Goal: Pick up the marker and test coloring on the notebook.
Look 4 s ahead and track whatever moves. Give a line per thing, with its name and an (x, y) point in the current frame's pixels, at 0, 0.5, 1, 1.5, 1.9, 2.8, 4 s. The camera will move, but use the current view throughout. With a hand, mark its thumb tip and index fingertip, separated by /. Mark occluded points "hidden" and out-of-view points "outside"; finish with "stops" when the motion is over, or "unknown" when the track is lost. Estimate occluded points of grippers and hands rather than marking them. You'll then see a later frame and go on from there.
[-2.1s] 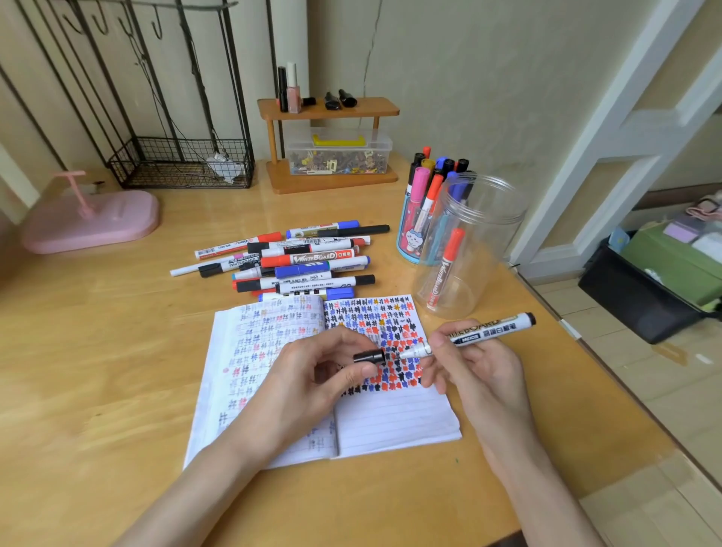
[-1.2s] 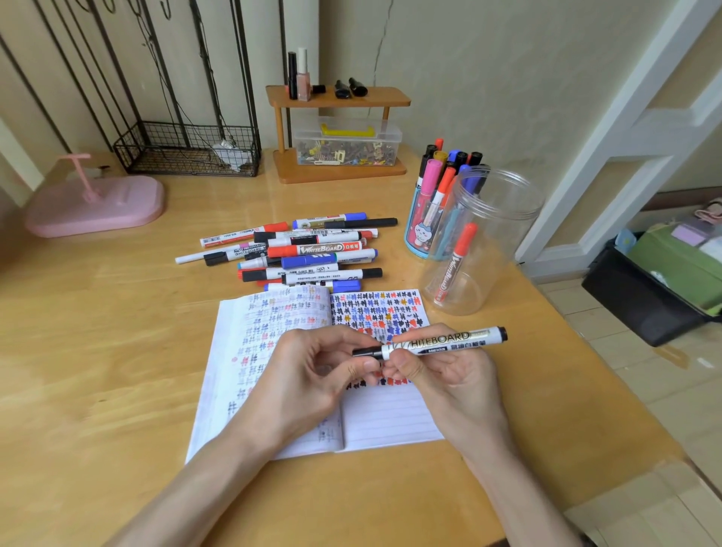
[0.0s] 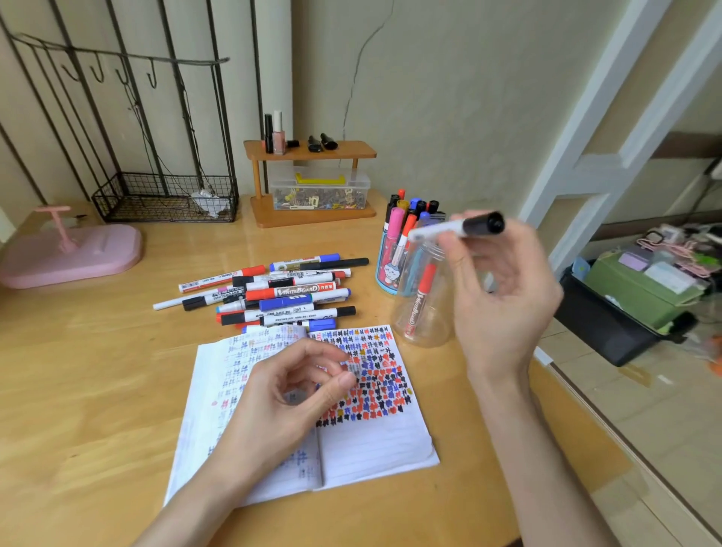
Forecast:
black-capped whiteboard marker: (455, 229) (460, 234) (424, 298) stops
black-capped whiteboard marker: (307, 315) (307, 315) (307, 315) (307, 315) (302, 314) (380, 347) (390, 354)
left hand: (353, 377)/(349, 359) (349, 373)/(348, 362) (350, 368)/(346, 363) (329, 375)/(335, 375) (327, 377)/(336, 372) (345, 379)/(350, 365) (364, 391)/(363, 393)
right hand: (450, 238)/(470, 221) (460, 230)/(486, 185) (453, 245)/(452, 261) (341, 326)/(336, 301) (334, 318)/(330, 298) (357, 349)/(353, 375) (364, 357)/(370, 385)

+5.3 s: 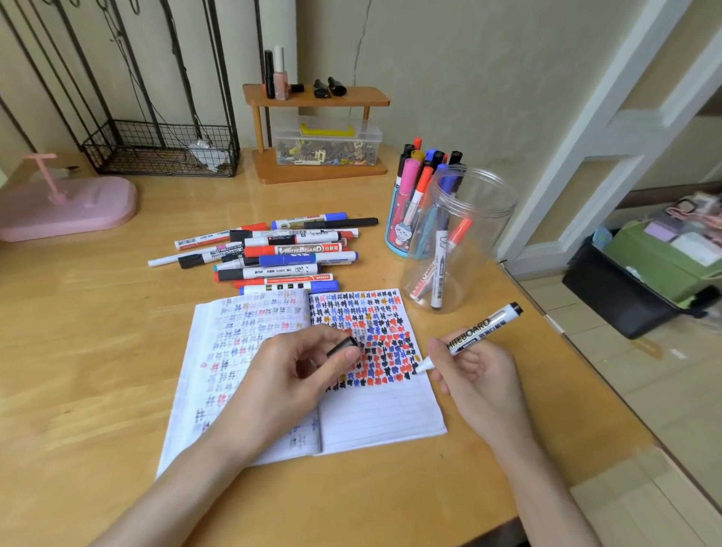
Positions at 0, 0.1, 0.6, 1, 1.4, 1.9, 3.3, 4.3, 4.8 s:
black-capped whiteboard marker: (469, 336) (470, 337) (472, 337) (466, 339) (475, 336) (479, 335) (411, 338) (386, 311) (529, 107)
left hand: (355, 352)/(355, 354) (355, 352)/(355, 354) (354, 353)/(354, 354) (354, 351)/(354, 354) (352, 350)/(356, 341) (354, 355)/(354, 341) (354, 362)/(351, 349) (354, 349)/(353, 327) (347, 343)/(360, 339)
right hand: (430, 344)/(443, 369) (429, 344)/(442, 369) (430, 347)/(439, 363) (426, 348)/(431, 360) (432, 347)/(438, 357) (437, 343)/(441, 351) (379, 342)/(374, 345) (376, 321)/(375, 301) (528, 122)/(545, 103)

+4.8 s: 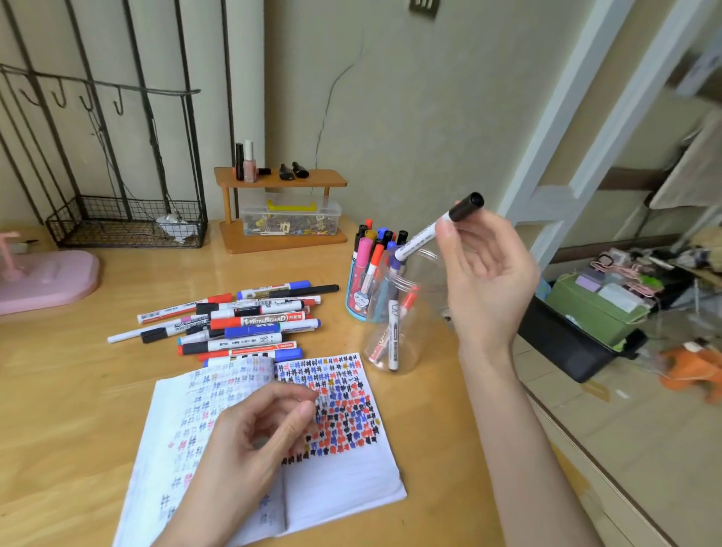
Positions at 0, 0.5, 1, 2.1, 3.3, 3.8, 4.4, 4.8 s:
black-capped whiteboard marker: (437, 229) (414, 289) (399, 337) stops
blue-capped marker with gold label: (255, 358) (255, 358) (255, 358) (247, 353) (356, 400) (364, 406) (364, 398) (423, 391)
left hand: (309, 414)/(320, 409) (308, 412)/(318, 402) (303, 404)/(313, 402) (278, 382)/(285, 374) (326, 431)/(318, 458) (326, 432)/(332, 460) (324, 426)/(311, 459) (316, 416)/(310, 441)
right hand: (446, 226)/(456, 213) (423, 268)/(442, 222) (418, 276)/(415, 281) (292, 369)/(289, 363) (340, 399)/(338, 412) (345, 409)/(341, 412) (351, 389)/(349, 411) (398, 391)/(398, 400)

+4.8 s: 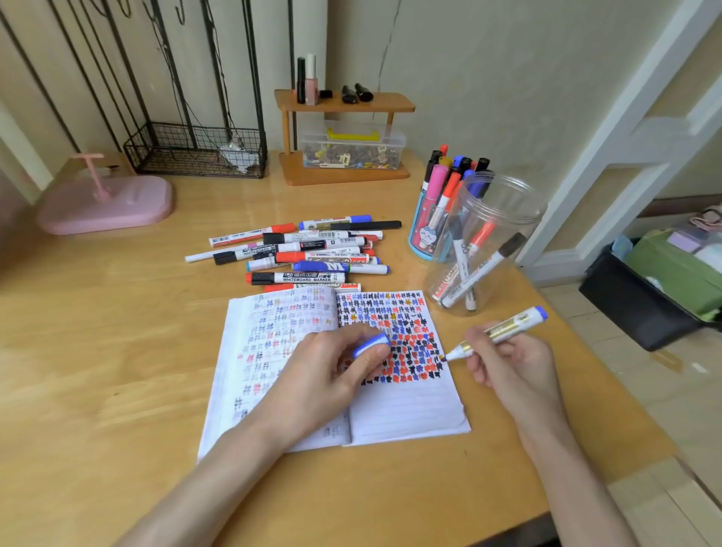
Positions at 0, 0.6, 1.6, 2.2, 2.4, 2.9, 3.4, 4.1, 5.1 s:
blue-capped marker with gold label: (496, 333) (493, 343) (508, 337) (429, 339) (424, 337) (428, 331) (411, 317) (508, 188) (473, 267)
left hand: (384, 344)/(377, 367) (387, 348)/(381, 353) (390, 359)/(389, 341) (391, 357)/(389, 350) (387, 355)/(390, 348) (391, 351)/(392, 346) (395, 343)/(390, 350) (383, 325)/(388, 333) (377, 314)/(379, 329)
right hand: (468, 330)/(466, 340) (461, 345)/(468, 359) (477, 332)/(476, 337) (411, 347)/(411, 342) (403, 346)/(406, 338) (410, 341)/(408, 335) (407, 333)/(389, 318) (506, 184)/(560, 137) (477, 221)/(485, 207)

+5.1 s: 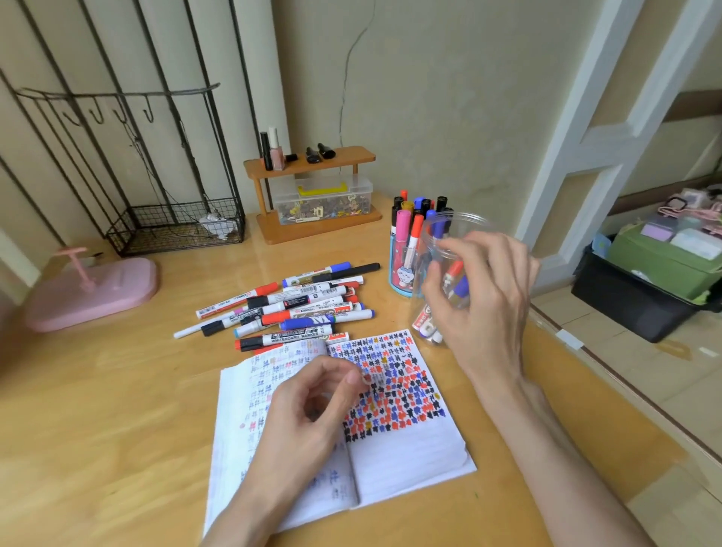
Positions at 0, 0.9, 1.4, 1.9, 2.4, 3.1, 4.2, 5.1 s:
blue and white marker: (327, 319) (324, 319) (374, 350) (416, 368) (429, 367) (399, 401) (396, 405) (401, 390)
left hand: (358, 367)/(364, 380) (324, 373)/(342, 373) (340, 371)/(343, 353) (383, 399)/(382, 417) (337, 387)/(338, 396) (332, 394)/(344, 389) (339, 397)/(331, 394) (357, 402)/(353, 392)
right hand: (438, 261)/(444, 248) (353, 322)/(353, 305) (401, 337)/(395, 332) (404, 365)/(395, 376) (402, 365)/(400, 380) (360, 413)/(365, 420) (358, 421)/(366, 427) (391, 385)/(375, 395)

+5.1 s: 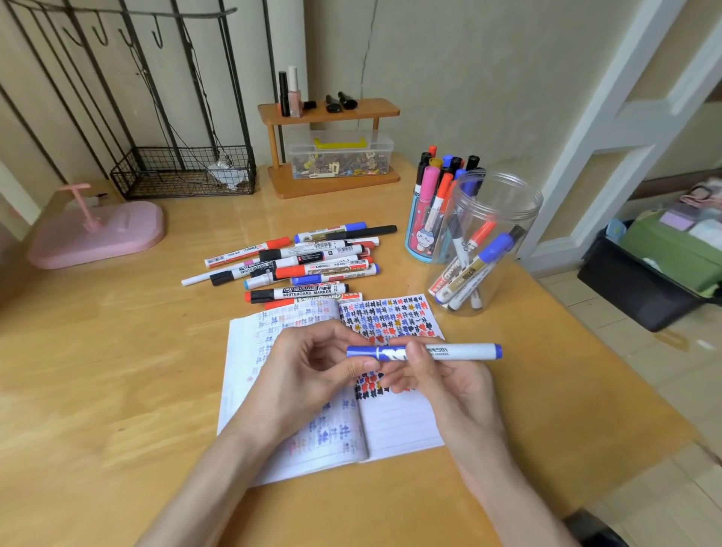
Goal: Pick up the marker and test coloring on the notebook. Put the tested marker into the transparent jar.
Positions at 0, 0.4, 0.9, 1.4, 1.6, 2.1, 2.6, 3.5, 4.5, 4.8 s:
blue and white marker: (424, 352) (430, 354) (528, 354) outside outside hidden hidden hidden hidden hidden
red-capped whiteboard marker: (315, 300) (315, 300) (315, 300) (315, 300) (315, 300) (315, 300) (315, 300) (316, 296) (408, 323) (451, 316)
left hand: (377, 361)/(373, 350) (385, 360)/(377, 353) (428, 388)/(438, 358) (612, 447)/(631, 445) (627, 459)/(644, 458) (613, 437)/(639, 437) (373, 363)/(388, 357) (335, 340)/(349, 337) (353, 354)/(343, 382) (338, 341)/(332, 367)
right hand: (413, 346)/(394, 356) (419, 349)/(400, 359) (594, 342)/(562, 347) outside outside (719, 442)/(713, 432) (417, 336)/(418, 328) (351, 291)/(356, 284) (401, 315)/(389, 334) (427, 311)/(421, 336)

